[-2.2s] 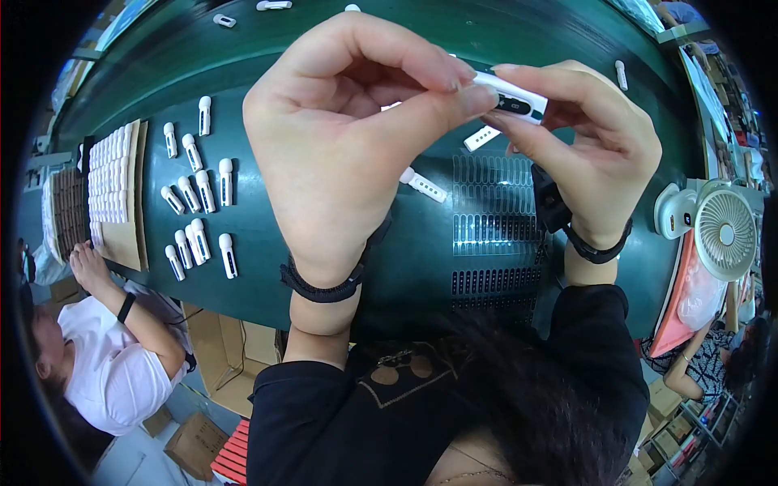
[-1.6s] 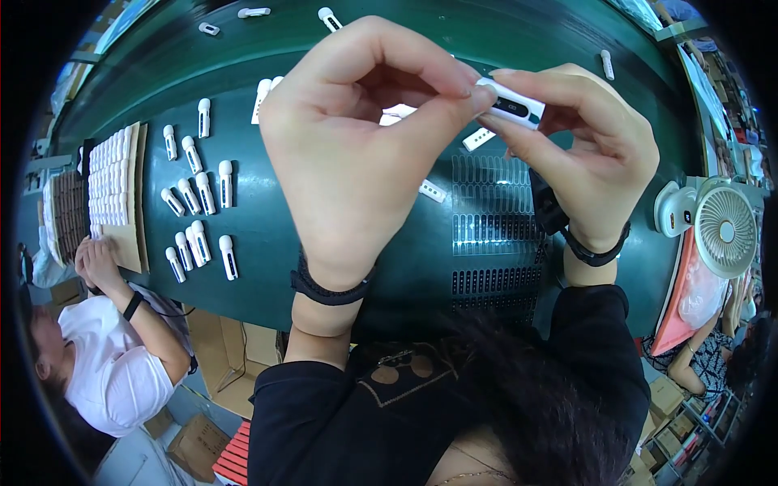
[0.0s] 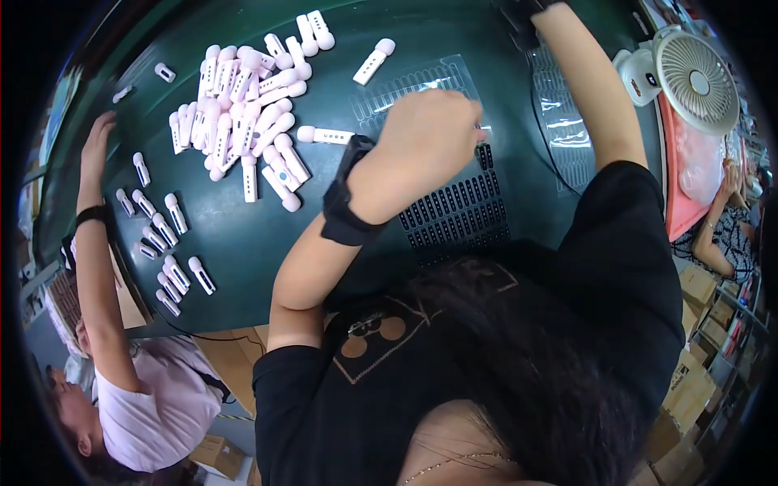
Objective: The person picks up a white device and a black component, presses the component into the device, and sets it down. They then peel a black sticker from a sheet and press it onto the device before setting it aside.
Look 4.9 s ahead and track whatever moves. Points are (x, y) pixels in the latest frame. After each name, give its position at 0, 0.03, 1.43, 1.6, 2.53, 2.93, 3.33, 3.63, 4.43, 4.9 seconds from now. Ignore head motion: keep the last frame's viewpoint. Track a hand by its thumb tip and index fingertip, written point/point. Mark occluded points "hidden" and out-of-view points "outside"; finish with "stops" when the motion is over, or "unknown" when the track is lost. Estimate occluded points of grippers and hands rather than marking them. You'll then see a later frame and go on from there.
white mini microphone: hidden hidden (407, 67) (409, 66) (390, 53) (405, 60) (380, 43) (323, 55) outside outside
white mini microphone: (373, 61) (373, 61) (373, 61) (373, 61) (373, 61) (373, 61) (373, 61) (373, 61) (403, 67) (387, 2)
black button sticker: hidden hidden (410, 86) (394, 79) (421, 57) (422, 68) (410, 37) (351, 55) outside outside
black button sticker: hidden hidden outside hidden hidden hidden hidden outside (268, 19) (331, 22)
left hand: (476, 133)/(466, 127) (481, 137)/(473, 131) (404, 86)/(365, 4) (398, 87)/(354, 4) (360, 97)/(286, 19) (344, 112)/(259, 32) (353, 106)/(258, 25) (336, 61)/outside (264, 35)/(250, 26) (285, 59)/(274, 59)
right hand: outside outside (441, 87)/(434, 42) (451, 91)/(439, 39) (454, 78)/(444, 25) (438, 78)/(427, 27) (435, 50)/(412, 14) (382, 44)/(340, 25) (407, 67)/(386, 54) (379, 6)/outside

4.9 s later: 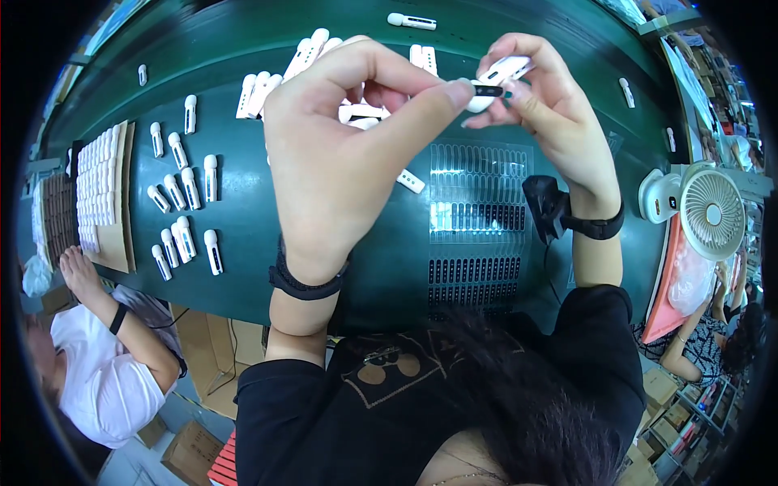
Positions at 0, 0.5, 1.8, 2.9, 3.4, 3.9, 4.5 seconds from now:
white mini microphone: (500, 78) (512, 120) (501, 127) (447, 36) hidden hidden hidden
clear sheet of black stickers: (478, 227) (478, 227) (478, 227) (478, 227) (478, 238) (480, 259) (471, 277)
black button sticker: (486, 90) (528, 133) (521, 128) hidden hidden hidden hidden
left hand: (433, 98)/(424, 93) (478, 130)/(468, 129) (462, 144)/(443, 112) (449, 79)/(433, 52) (444, 240)/(459, 183) (450, 227)/(461, 207) (479, 224)/(480, 224)
right hand: (504, 85)/(487, 45) (510, 145)/(520, 97) (503, 137)/(512, 94) (459, 43)/(465, 12) (513, 231)/(510, 178) (519, 234)/(516, 204) (498, 235)/(503, 228)

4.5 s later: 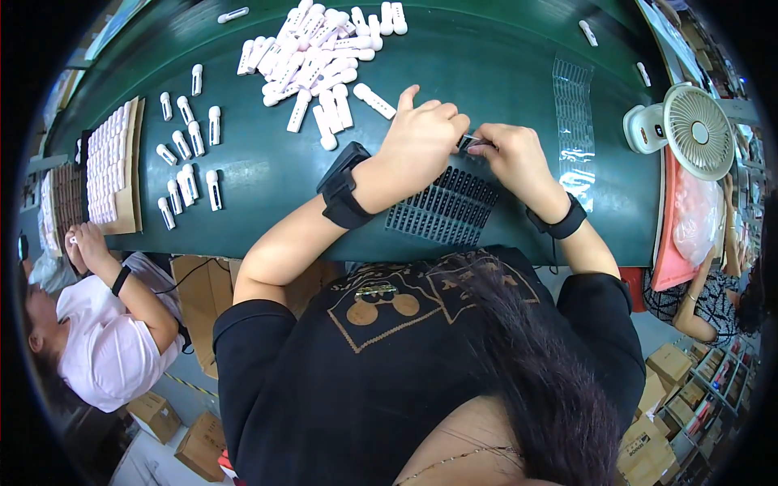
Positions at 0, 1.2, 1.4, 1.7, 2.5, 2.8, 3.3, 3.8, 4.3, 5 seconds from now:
clear sheet of black stickers: (450, 180) (455, 154) (468, 136) (476, 150) (474, 151) (464, 147) (440, 113) stops
black button sticker: hidden hidden hidden hidden hidden hidden (233, 1) outside outside outside
left hand: (453, 133)/(453, 133) (425, 114)/(403, 110) (434, 103)/(417, 80) (429, 113)/(424, 79) (451, 116)/(447, 111) (452, 89)/(449, 80) (223, 22)/(170, 10) (236, 20)/(184, 8) (248, 6)/outside (269, 7)/outside
right hand: (477, 150)/(480, 142) (493, 128)/(502, 129) (505, 117)/(507, 105) (520, 98)/(515, 67) (449, 89)/(462, 64) (452, 79)/(462, 59) outside outside outside outside

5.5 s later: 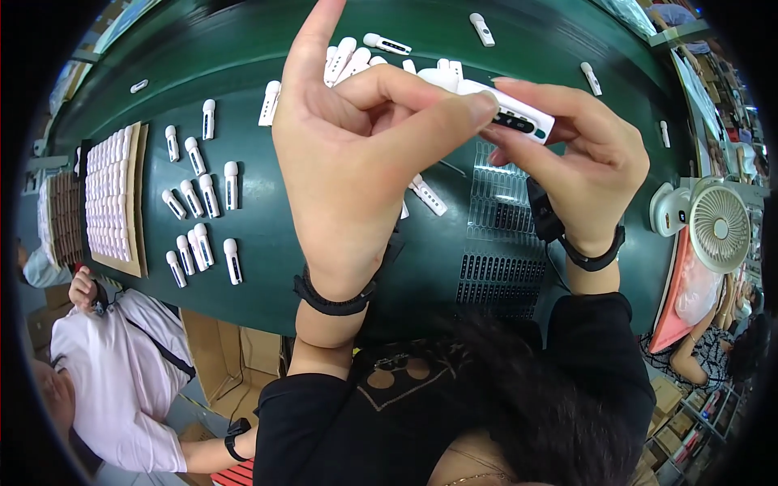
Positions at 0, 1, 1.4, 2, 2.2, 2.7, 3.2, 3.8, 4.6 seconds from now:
white mini microphone: (496, 103) (504, 110) (499, 97) (442, 71) (443, 32) (438, 26) (428, 12) stops
white mini microphone: (481, 29) (481, 29) (481, 29) (481, 29) (481, 29) outside (335, 44) (390, 80) (430, 84)
black button sticker: (512, 120) (520, 122) (518, 108) (458, 43) (448, 34) (443, 27) (434, 13) stops
black button sticker: hidden hidden hidden (386, 0) (342, 22) (384, 65) (478, 95) (470, 104) (478, 93)
left hand: (423, 120)/(342, 34) (434, 136)/(369, 54) (432, 106)/(374, 35) (431, 74)/(378, 15) (364, 56)/(336, 27) (345, 62)/(335, 44) (415, 101)/(408, 81) (420, 110)/(417, 95) (449, 95)/(440, 78)
right hand: (503, 129)/(505, 81) (512, 134)/(515, 88) (515, 124)/(511, 82) (468, 76)/(452, 57) (458, 24)/(452, 19) outside (469, 70)/(458, 39) (471, 123)/(467, 70) (484, 103)/(473, 61)

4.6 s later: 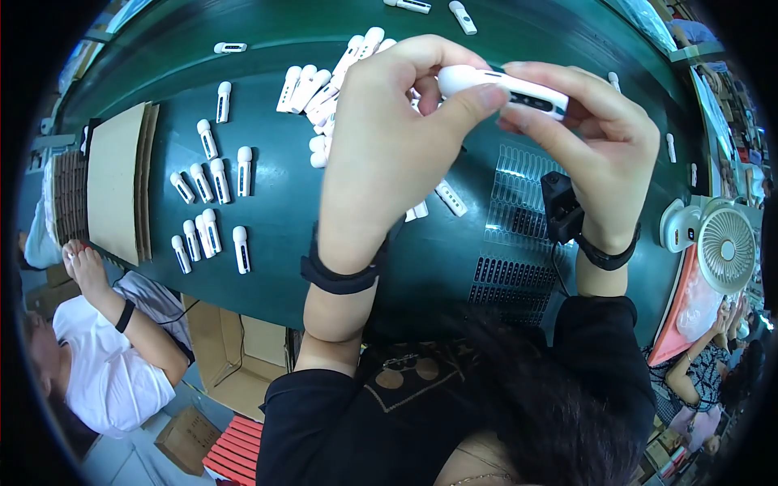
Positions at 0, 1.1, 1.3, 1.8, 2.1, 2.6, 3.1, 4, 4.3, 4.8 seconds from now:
white mini microphone: (504, 90) (302, 5) (292, 4) stops
white mini microphone: (462, 17) outside outside (502, 89) (519, 101) (522, 102) (520, 107) (531, 109) (527, 108) (461, 62)
black button sticker: (528, 101) (311, 5) (297, 4) stops
black button sticker: hidden (458, 60) (462, 64) (534, 113) (542, 118) (546, 121) (544, 123) (552, 123) (544, 121) hidden
left hand: (490, 98)/(481, 79) (418, 67)/(364, 3) (418, 70)/(351, 10) (471, 117)/(386, 0) (474, 119)/(387, 7) (467, 110)/(380, 15) (476, 129)/(383, 17) (500, 103)/(410, 6) (472, 100)/(416, 23) (452, 75)/(443, 53)
right hand: (526, 109)/(519, 65) outside outside (522, 116)/(517, 68) (528, 130)/(531, 79) (531, 132)/(535, 78) unknown

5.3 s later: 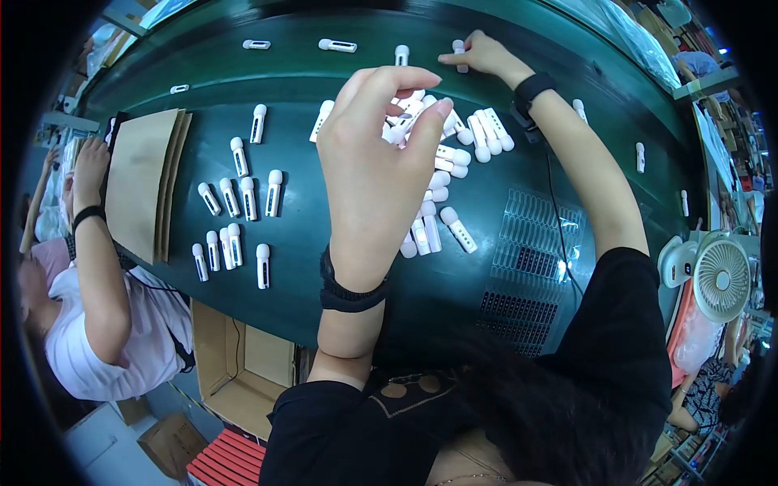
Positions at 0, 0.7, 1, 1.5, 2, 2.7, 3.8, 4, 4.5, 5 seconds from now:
white mini microphone: (459, 55) (526, 151) (559, 203) (567, 234) (573, 221) (529, 107) hidden hidden (515, 90) (515, 90)
clear sheet of black stickers: (530, 276) (530, 276) (530, 276) (530, 276) (530, 276) (530, 276) (530, 276) (559, 309) stops
black button sticker: hidden (544, 191) (561, 211) (564, 221) (600, 268) (537, 114) hidden hidden (522, 91) (522, 91)
left hand: (435, 110)/(429, 81) (494, 178)/(448, 139) (515, 194)/(473, 151) (516, 195)/(479, 154) (498, 149)/(506, 113) (509, 140)/(494, 117) (530, 246)/(530, 246) (529, 243)/(527, 239) (532, 251)/(529, 244) (548, 273)/(546, 271)
right hand: (447, 51)/(463, 43) (534, 168)/(546, 121) (535, 202)/(555, 158) (538, 212)/(561, 170) (552, 206)/(566, 166) (536, 111)/(530, 98) (541, 190)/(533, 188) (531, 189)/(525, 186) (529, 196)/(526, 195) (527, 195)/(523, 195)

